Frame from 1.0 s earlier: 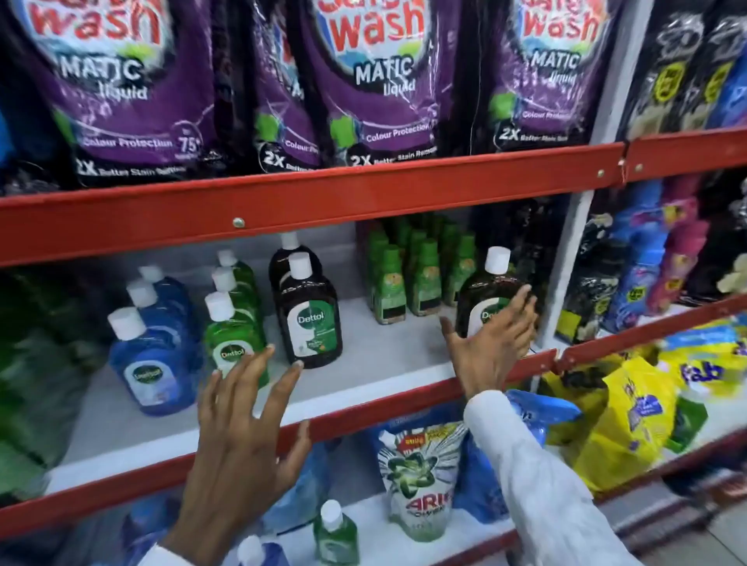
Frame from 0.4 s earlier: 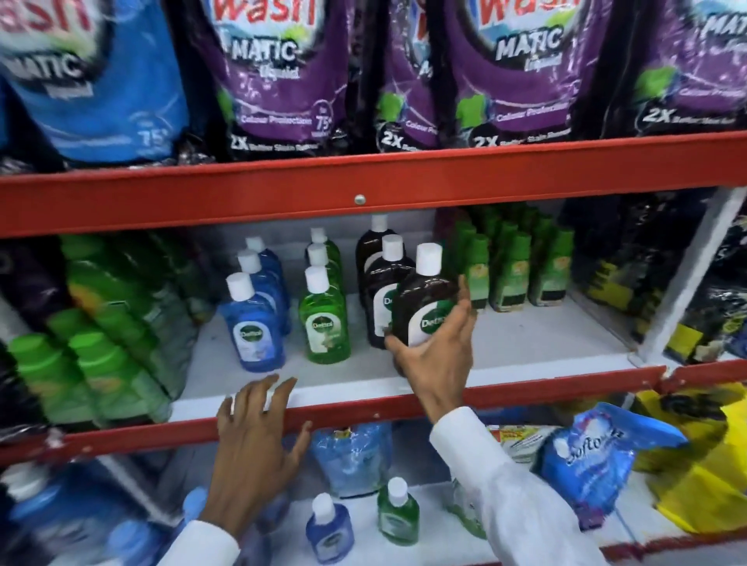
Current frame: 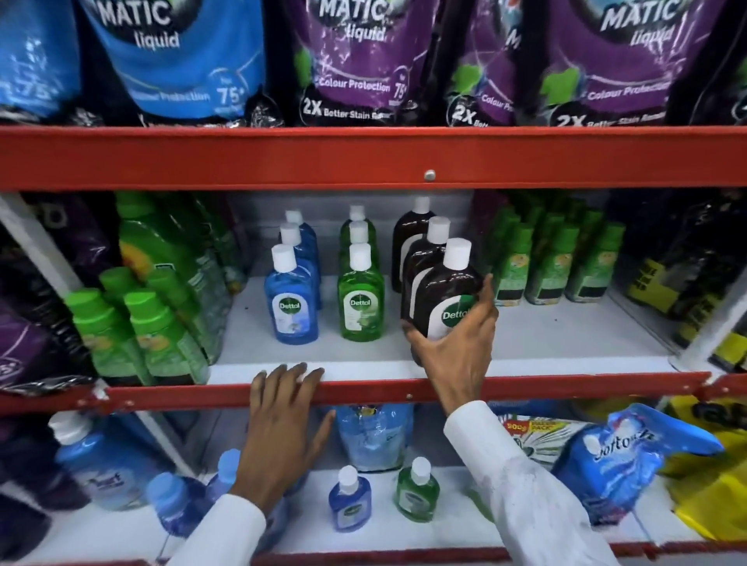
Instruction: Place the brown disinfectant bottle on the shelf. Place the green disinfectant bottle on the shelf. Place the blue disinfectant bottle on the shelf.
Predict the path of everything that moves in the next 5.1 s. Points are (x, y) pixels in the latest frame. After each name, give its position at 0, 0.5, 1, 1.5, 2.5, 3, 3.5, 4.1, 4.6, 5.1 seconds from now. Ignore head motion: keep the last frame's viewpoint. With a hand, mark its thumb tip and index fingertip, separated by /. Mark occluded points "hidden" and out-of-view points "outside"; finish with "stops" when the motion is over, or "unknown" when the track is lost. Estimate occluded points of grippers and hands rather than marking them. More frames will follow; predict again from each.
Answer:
green Dettol bottle: (417, 492) (417, 492) (403, 452) (357, 329) (349, 329) stops
blue Dettol bottle: (350, 502) (350, 502) (350, 502) (350, 502) (347, 503) (309, 441) (278, 340) (277, 331) (287, 329) (286, 329)
left hand: (332, 412)/(317, 377) (335, 405)/(315, 377) (329, 404)/(316, 369) (316, 407)/(307, 370) (267, 418)/(262, 371) (236, 424)/(258, 374) (220, 426)/(248, 372) (259, 365)/(244, 334) (277, 363)/(259, 342) (278, 365)/(259, 342)
right hand: (402, 322)/(490, 276) (429, 481)/(435, 441) (398, 464)/(405, 417) (354, 321)/(369, 299) (349, 519)/(341, 464) (306, 451)/(319, 404) (271, 328)/(282, 293) (281, 356)/(297, 325) (306, 358)/(304, 346) (307, 357)/(309, 343)

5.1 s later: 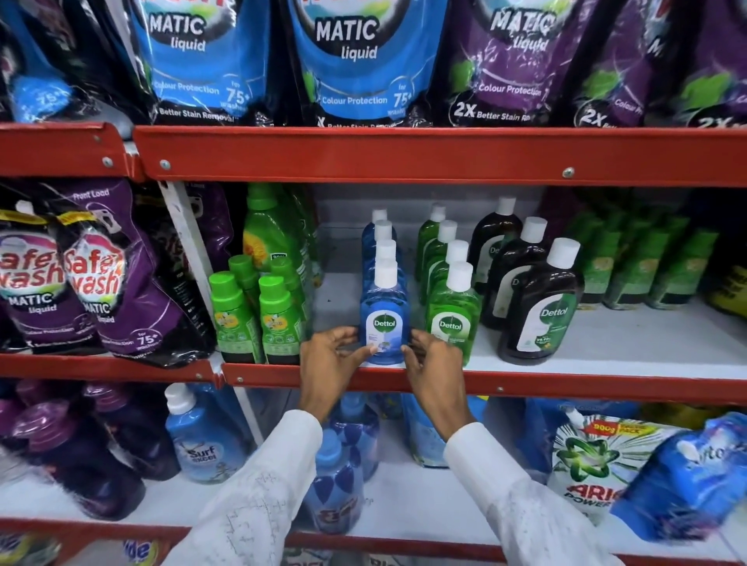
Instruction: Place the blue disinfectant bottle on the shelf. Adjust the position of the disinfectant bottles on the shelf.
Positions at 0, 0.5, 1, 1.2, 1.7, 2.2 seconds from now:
left hand: (379, 351)/(356, 329) (446, 355)/(430, 336) (444, 349)/(436, 336) (445, 347)/(434, 335) (498, 353)/(497, 338) (520, 342)/(506, 331)
right hand: (406, 345)/(405, 332) (471, 349)/(485, 332) (477, 345)/(481, 329) (476, 344)/(480, 328) (575, 349)/(586, 325) (565, 346)/(564, 330)

